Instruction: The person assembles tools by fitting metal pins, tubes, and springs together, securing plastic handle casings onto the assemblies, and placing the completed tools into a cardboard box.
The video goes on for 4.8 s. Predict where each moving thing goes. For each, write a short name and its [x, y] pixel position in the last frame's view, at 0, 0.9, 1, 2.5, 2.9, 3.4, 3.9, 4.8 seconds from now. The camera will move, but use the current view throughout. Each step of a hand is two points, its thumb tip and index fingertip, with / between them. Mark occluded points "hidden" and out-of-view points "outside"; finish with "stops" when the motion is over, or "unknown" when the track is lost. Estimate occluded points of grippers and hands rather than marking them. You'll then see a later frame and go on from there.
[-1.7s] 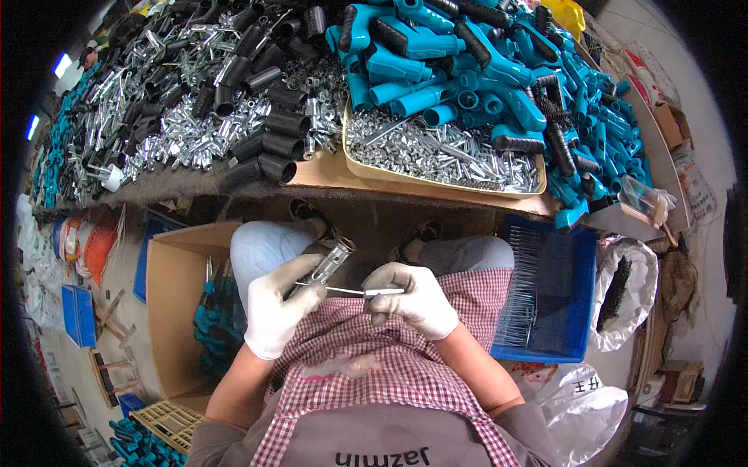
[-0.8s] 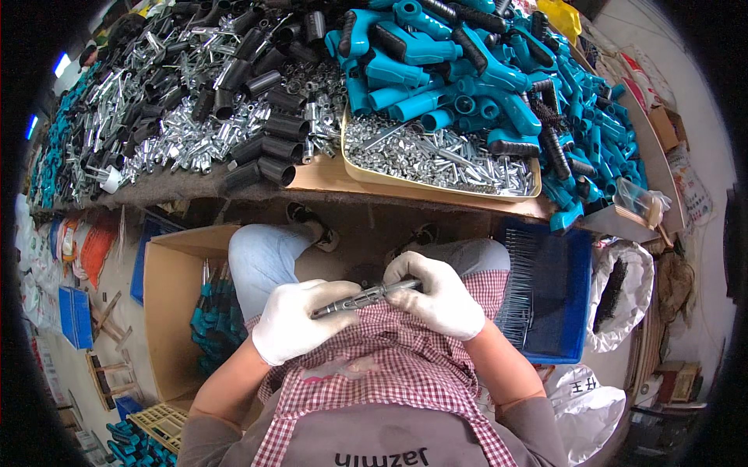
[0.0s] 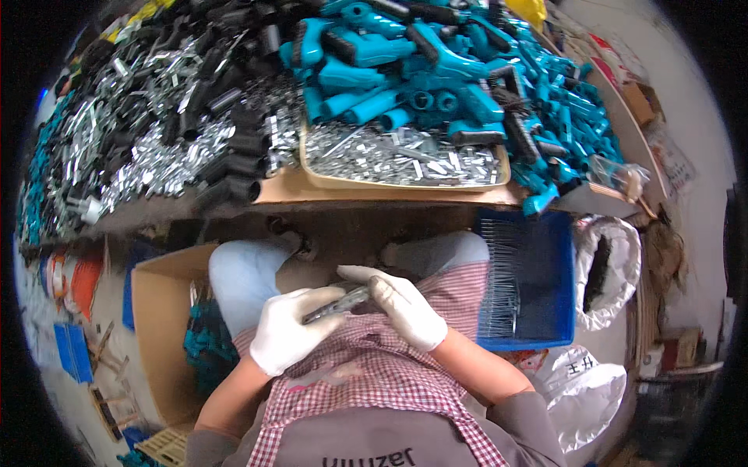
steel tube assembly: [337, 306] [325, 305] [327, 305] [315, 338] [330, 319] [350, 294] [333, 302] hidden
teal slotted barrel casing: hidden hidden hidden [345, 323] [344, 320] [345, 297] [330, 307] [348, 321]
left hand: [338, 321]/[335, 295] [324, 322]/[319, 297] [328, 323]/[323, 297] [344, 351]/[336, 311] [358, 334]/[357, 297] [345, 325]/[336, 287] [321, 335]/[314, 300] [339, 342]/[337, 308]
right hand: [372, 282]/[349, 269] [548, 125]/[559, 129] [545, 128]/[558, 132] [357, 312]/[352, 296] [355, 306]/[346, 288] [404, 164]/[408, 160] [371, 228]/[366, 216] [353, 326]/[356, 315]

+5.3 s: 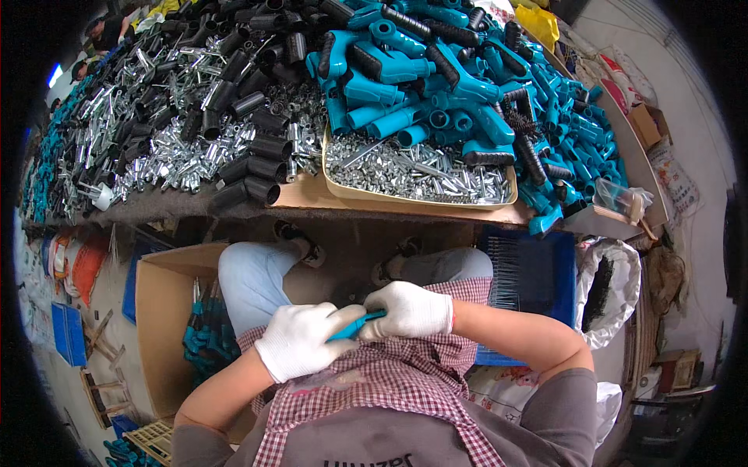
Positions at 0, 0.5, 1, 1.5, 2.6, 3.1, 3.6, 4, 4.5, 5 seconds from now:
steel tube assembly: hidden [350, 295] [349, 298] hidden [352, 296] [324, 274] [301, 271] [260, 336] [247, 329] [252, 326]
teal slotted barrel casing: [356, 326] [353, 295] [349, 298] [331, 312] [348, 294] [329, 267] [306, 267] [248, 271] [230, 271] [237, 268]
left hand: [348, 347]/[353, 315] [343, 319]/[337, 286] [334, 319]/[331, 283] [333, 326]/[335, 267] [337, 323]/[333, 292] [318, 305]/[313, 275] [299, 302]/[299, 273] [242, 294]/[256, 272] [222, 287]/[235, 269] [229, 284]/[243, 266]
right hand: [361, 338]/[367, 328] [391, 185]/[397, 180] [374, 247]/[370, 239] [343, 304]/[343, 288] [396, 178]/[403, 172] [387, 197]/[389, 190] [308, 284]/[311, 268] [266, 234]/[265, 224] [239, 161]/[231, 155] [284, 155]/[296, 135]

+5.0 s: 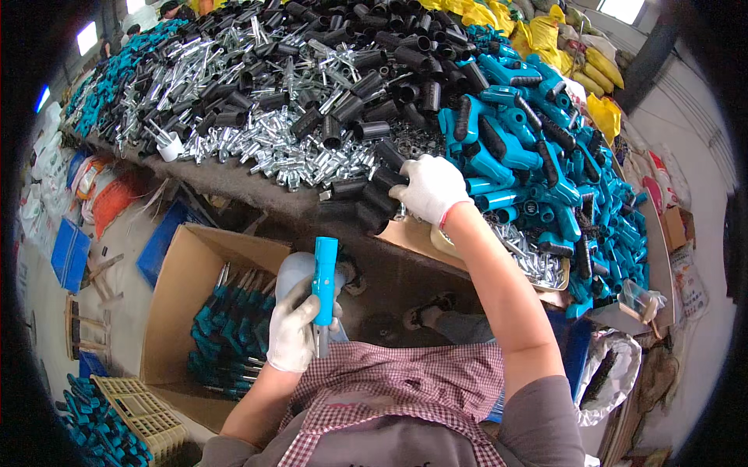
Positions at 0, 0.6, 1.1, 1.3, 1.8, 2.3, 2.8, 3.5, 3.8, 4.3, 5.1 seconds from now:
steel tube assembly: [321, 340] [333, 360] [369, 366] [383, 368] hidden hidden hidden hidden hidden hidden hidden
teal slotted barrel casing: [324, 280] [360, 305] [394, 321] [412, 324] [422, 350] [425, 328] [415, 340] [426, 338] [425, 333] [372, 344] [358, 339]
black plastic sleeve: [390, 181] [425, 276] [466, 277] [460, 285] [455, 330] [440, 327] [457, 343] [444, 338] [442, 332] [402, 342] [389, 338]
teal pistol-grip handle with black pad: hidden hidden hidden hidden hidden hidden hidden [621, 277] [574, 310] [474, 336] [461, 346]
left hand: [314, 294]/[327, 280] [346, 326]/[357, 306] [381, 344]/[387, 321] [408, 338]/[408, 324] [449, 349]/[428, 320] [440, 346]/[419, 314] [429, 363]/[433, 321] [438, 365]/[423, 317] [442, 359]/[422, 311] [380, 366]/[389, 325] [370, 360]/[373, 326]
right hand: [395, 191]/[408, 175] [423, 294]/[440, 274] [463, 296]/[470, 258] [471, 300]/[448, 264] [456, 332]/[448, 296] [511, 278]/[519, 269] [469, 327]/[469, 302] [621, 278]/[626, 276] [586, 316]/[579, 288] [474, 354]/[466, 319] [500, 327]/[466, 297]

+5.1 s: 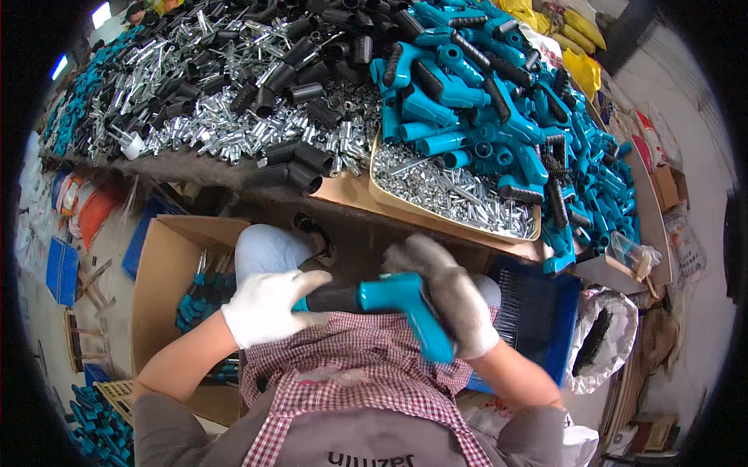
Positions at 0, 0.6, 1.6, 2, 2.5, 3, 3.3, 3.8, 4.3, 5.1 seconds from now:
steel tube assembly: hidden hidden hidden [319, 246] [327, 262] [341, 269] [343, 291] [355, 303] [357, 305] [362, 305]
teal slotted barrel casing: [304, 304] hidden [320, 333] [341, 281] [344, 292] [366, 292] [374, 306] [385, 313] stops
black plastic sleeve: [332, 300] [306, 291] [342, 332] [360, 309] [356, 321] hidden hidden hidden hidden hidden
teal pistol-grip handle with black pad: [409, 306] [363, 270] [395, 333] [382, 342] [371, 350] [434, 305] [465, 308] [456, 320] [463, 320] [462, 312]
small steel nozzle: hidden hidden hidden hidden hidden [307, 260] [309, 277] [320, 285] [326, 289] [336, 298]
left hand: [317, 326]/[318, 290] [320, 308]/[311, 286] [312, 335]/[316, 320] [187, 144]/[182, 140] [185, 129]/[181, 133] [297, 263]/[301, 261] [312, 281]/[312, 277] [316, 306]/[321, 284] [326, 304]/[336, 288] [323, 312]/[333, 294]
right hand: [443, 281]/[410, 250] [424, 297]/[405, 281] [392, 282]/[389, 277] [349, 307]/[345, 294] [338, 306]/[334, 296] [358, 307]/[357, 265] [378, 316]/[366, 282] [362, 327]/[369, 297] [369, 323]/[376, 298] [371, 320]/[377, 296]

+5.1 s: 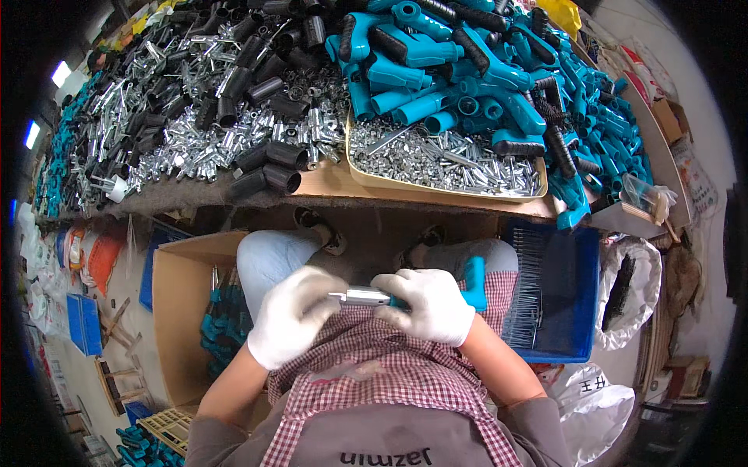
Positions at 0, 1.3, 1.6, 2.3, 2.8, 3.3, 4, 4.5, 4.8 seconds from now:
teal pistol-grip handle with black pad: [475, 287] [375, 321] [380, 294] hidden hidden [373, 299] hidden hidden hidden
left hand: [327, 313]/[334, 292] [365, 327]/[368, 305] [389, 299]/[381, 279] [376, 297]/[369, 292] [376, 308]/[368, 298] [387, 305]/[375, 284] [371, 297]/[366, 290] [381, 285]/[379, 283] [383, 286]/[380, 285]
right hand: [379, 311]/[382, 284] [363, 300]/[363, 301] [383, 278]/[377, 280] [366, 265]/[365, 259] [368, 269]/[366, 264] [372, 269]/[370, 274] [366, 262]/[368, 260] [372, 251]/[371, 249] [377, 253]/[376, 248]

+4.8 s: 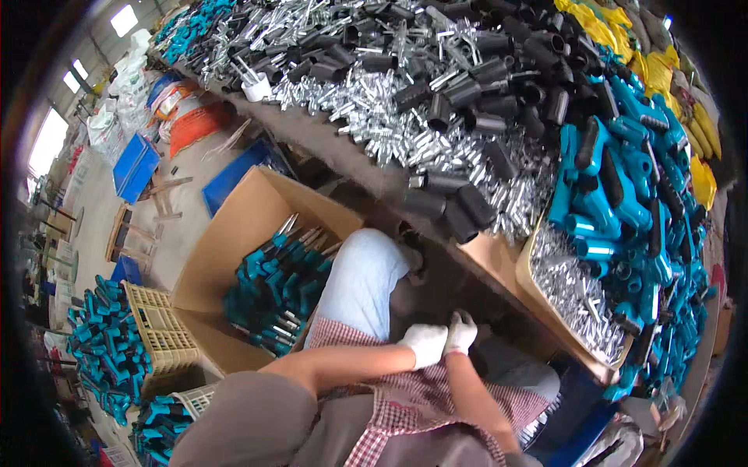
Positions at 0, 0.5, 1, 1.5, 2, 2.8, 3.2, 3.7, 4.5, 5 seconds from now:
left hand: [441, 345]/[437, 341] [433, 348]/[434, 339] [436, 350]/[434, 340] [428, 349]/[426, 339] [429, 349]/[428, 340] [430, 342]/[429, 335] [430, 338]/[430, 331] [430, 344]/[431, 332] [286, 307]/[290, 267] [312, 314]/[317, 304]
right hand: [453, 313]/[454, 308] [448, 315]/[448, 309] [449, 312]/[451, 307] [443, 315]/[445, 311] [446, 314]/[447, 310] [449, 310]/[450, 306] [447, 309]/[448, 306] [447, 312]/[446, 308] [493, 338]/[489, 333] [476, 342]/[475, 336]

